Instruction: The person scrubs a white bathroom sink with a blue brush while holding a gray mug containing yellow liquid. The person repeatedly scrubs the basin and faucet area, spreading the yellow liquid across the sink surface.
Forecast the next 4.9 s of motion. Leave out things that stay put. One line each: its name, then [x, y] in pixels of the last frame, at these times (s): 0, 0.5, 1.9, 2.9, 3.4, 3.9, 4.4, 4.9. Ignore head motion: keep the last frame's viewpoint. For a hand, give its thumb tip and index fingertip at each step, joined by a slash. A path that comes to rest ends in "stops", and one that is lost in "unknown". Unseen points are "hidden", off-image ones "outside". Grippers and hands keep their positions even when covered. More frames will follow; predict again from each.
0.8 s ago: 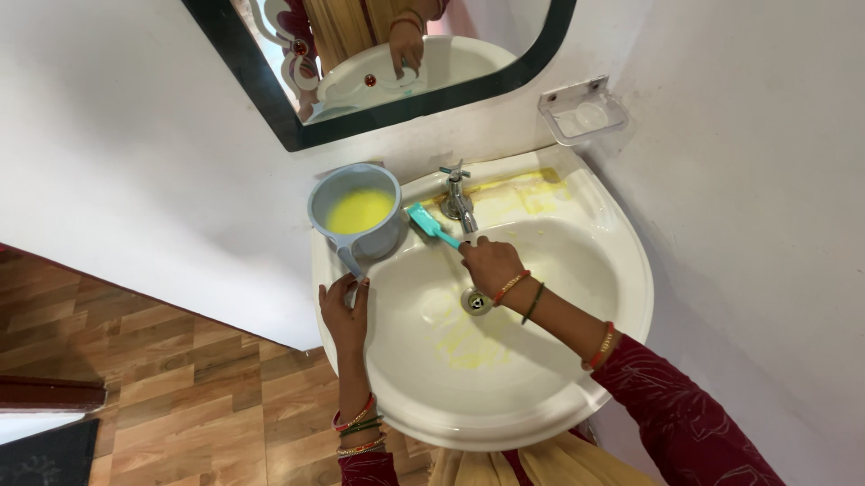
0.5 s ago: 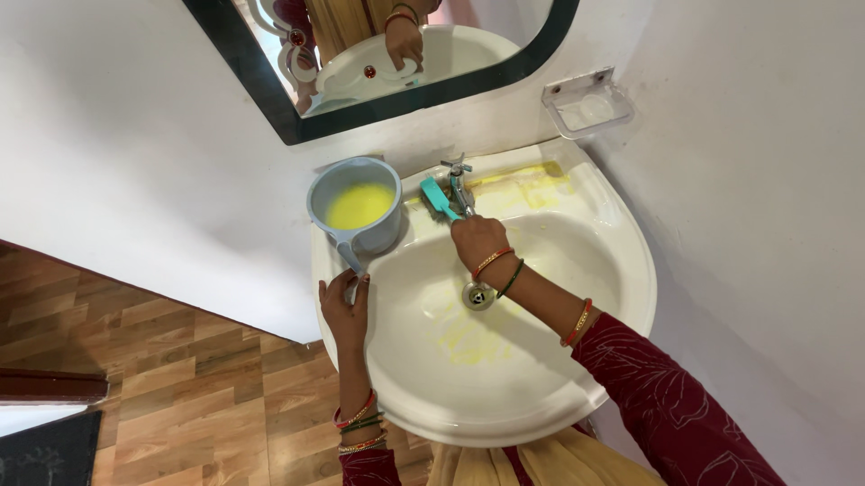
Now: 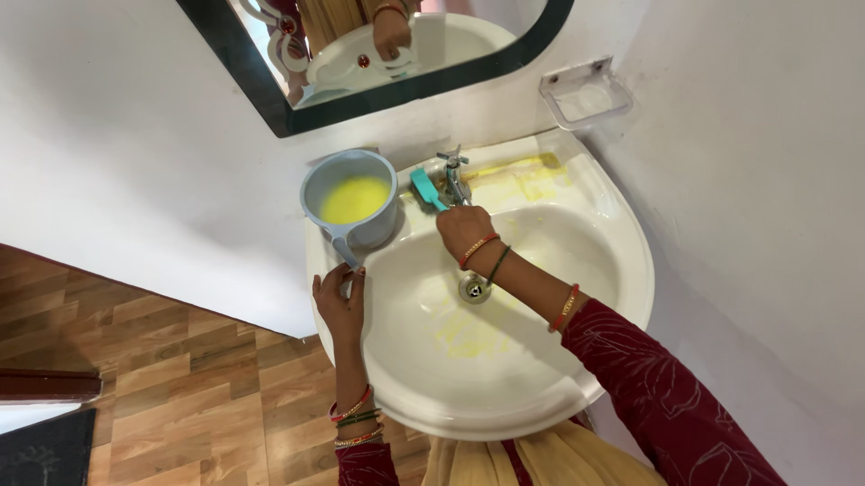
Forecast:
turquoise scrub brush: [434, 198] [439, 199] [445, 213] [448, 225] [442, 231] [436, 217] [435, 210] [427, 209]
right hand: [451, 226]/[453, 232] [459, 226]/[461, 232] [472, 246]/[471, 248] [479, 265]/[473, 248] [484, 277]/[474, 253] [478, 272]/[464, 241] [478, 273]/[463, 238] [464, 252]/[453, 228]

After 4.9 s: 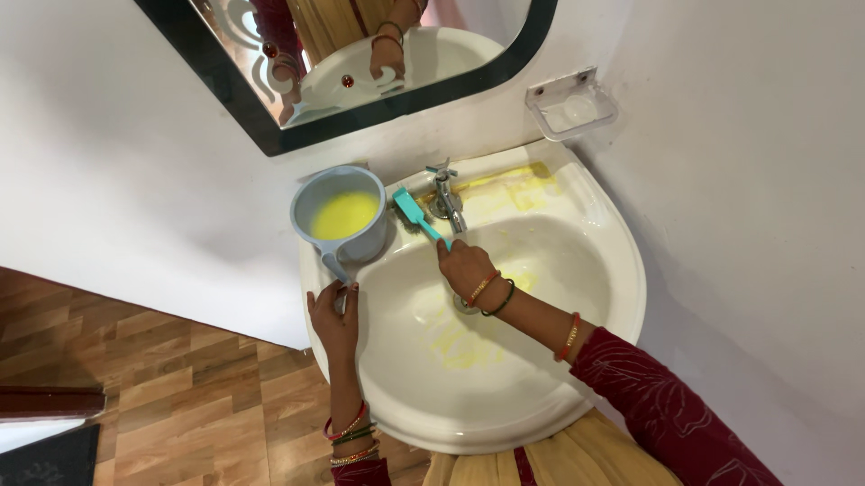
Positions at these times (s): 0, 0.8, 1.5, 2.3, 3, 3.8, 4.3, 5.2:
turquoise scrub brush: [419, 220] [440, 222] [425, 219] [442, 226] [429, 215] [440, 232] [443, 229] [429, 215]
right hand: [457, 262]/[446, 238] [466, 265]/[459, 244] [463, 267]/[450, 242] [474, 284]/[465, 253] [460, 261]/[450, 236] [473, 272]/[467, 254] [473, 268]/[468, 251] [453, 247]/[452, 247]

